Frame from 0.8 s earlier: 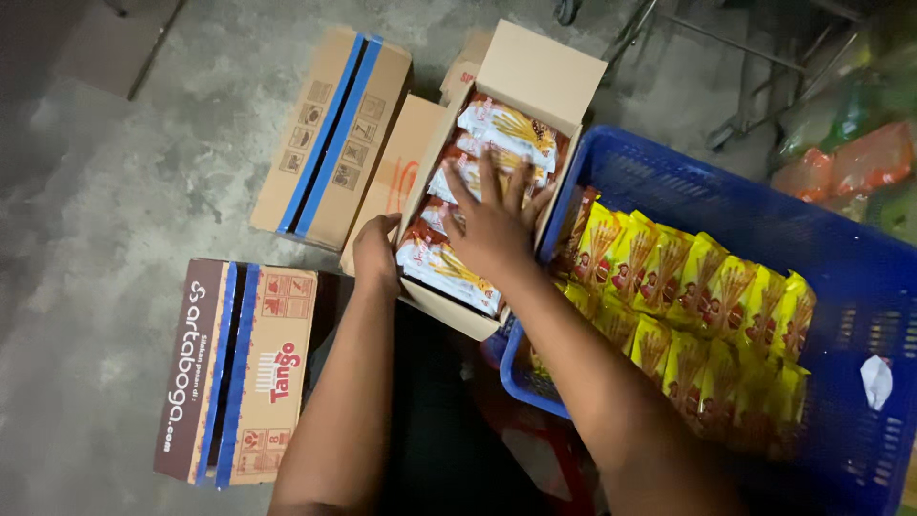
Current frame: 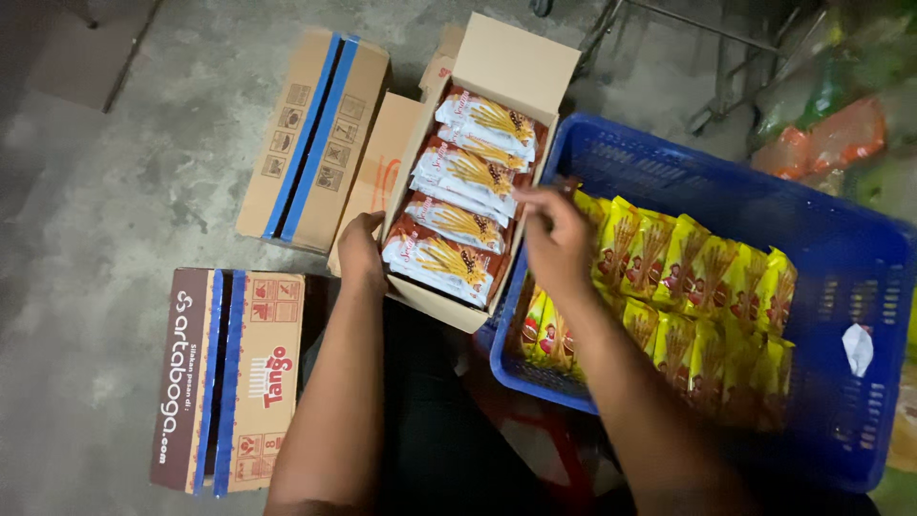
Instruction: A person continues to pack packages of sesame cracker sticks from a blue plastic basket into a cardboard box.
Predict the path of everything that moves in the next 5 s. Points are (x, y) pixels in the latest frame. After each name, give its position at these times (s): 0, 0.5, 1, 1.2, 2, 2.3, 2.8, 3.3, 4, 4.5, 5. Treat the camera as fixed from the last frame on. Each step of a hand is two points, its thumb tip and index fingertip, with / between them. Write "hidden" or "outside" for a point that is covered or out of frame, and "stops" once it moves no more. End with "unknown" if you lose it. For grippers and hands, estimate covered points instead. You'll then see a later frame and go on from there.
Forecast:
open cardboard box of cracker packs: (466, 193) (455, 192) (450, 189) (447, 189) (444, 192) (446, 190) (454, 195) (464, 192) (458, 196) (451, 202) (447, 206)
white and brown cracker stick pack: (559, 218) (559, 218) (553, 216) (570, 218) (614, 234) (665, 233) (427, 224) (403, 230) stops
left hand: (383, 214)/(384, 212) (369, 216)/(378, 211) (377, 221)/(390, 215) (374, 223)/(388, 217) (379, 217)/(393, 212) (366, 218)/(375, 214) (371, 216)/(378, 214) (371, 216)/(377, 214) (363, 216)/(370, 216) (354, 222)/(349, 217) (331, 225)/(325, 220)
right hand: (532, 212)/(515, 196) (575, 258)/(575, 239) (539, 271)/(539, 250) (560, 255)/(550, 250) (580, 251)/(589, 247) (618, 260)/(667, 247) (470, 254)/(438, 214) (408, 252)/(391, 199) (453, 181)/(457, 163) (505, 173)/(508, 146) (482, 231)/(495, 188)

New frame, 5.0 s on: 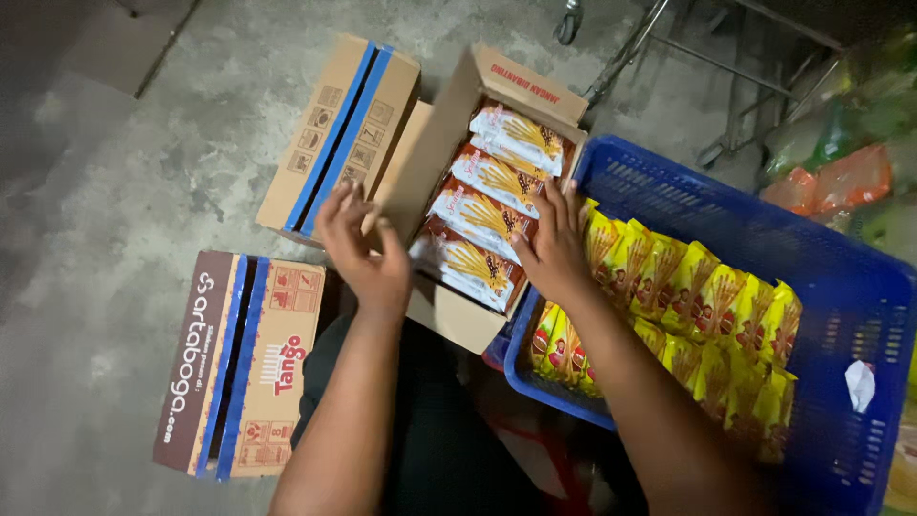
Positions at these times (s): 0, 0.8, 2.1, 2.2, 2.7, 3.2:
open cardboard box of cracker packs: (487, 208) (490, 209) (458, 199) (456, 196) (458, 188) (452, 187)
left hand: (380, 215)/(376, 209) (396, 213)/(384, 194) (328, 197)/(334, 182) (335, 197)/(338, 182) (355, 199)/(347, 192) (356, 194)/(349, 201)
right hand: (514, 236)/(530, 196) (525, 216)/(530, 188) (453, 333)/(433, 292) (455, 297)/(450, 279) (451, 264)/(455, 226) (438, 241)/(451, 225)

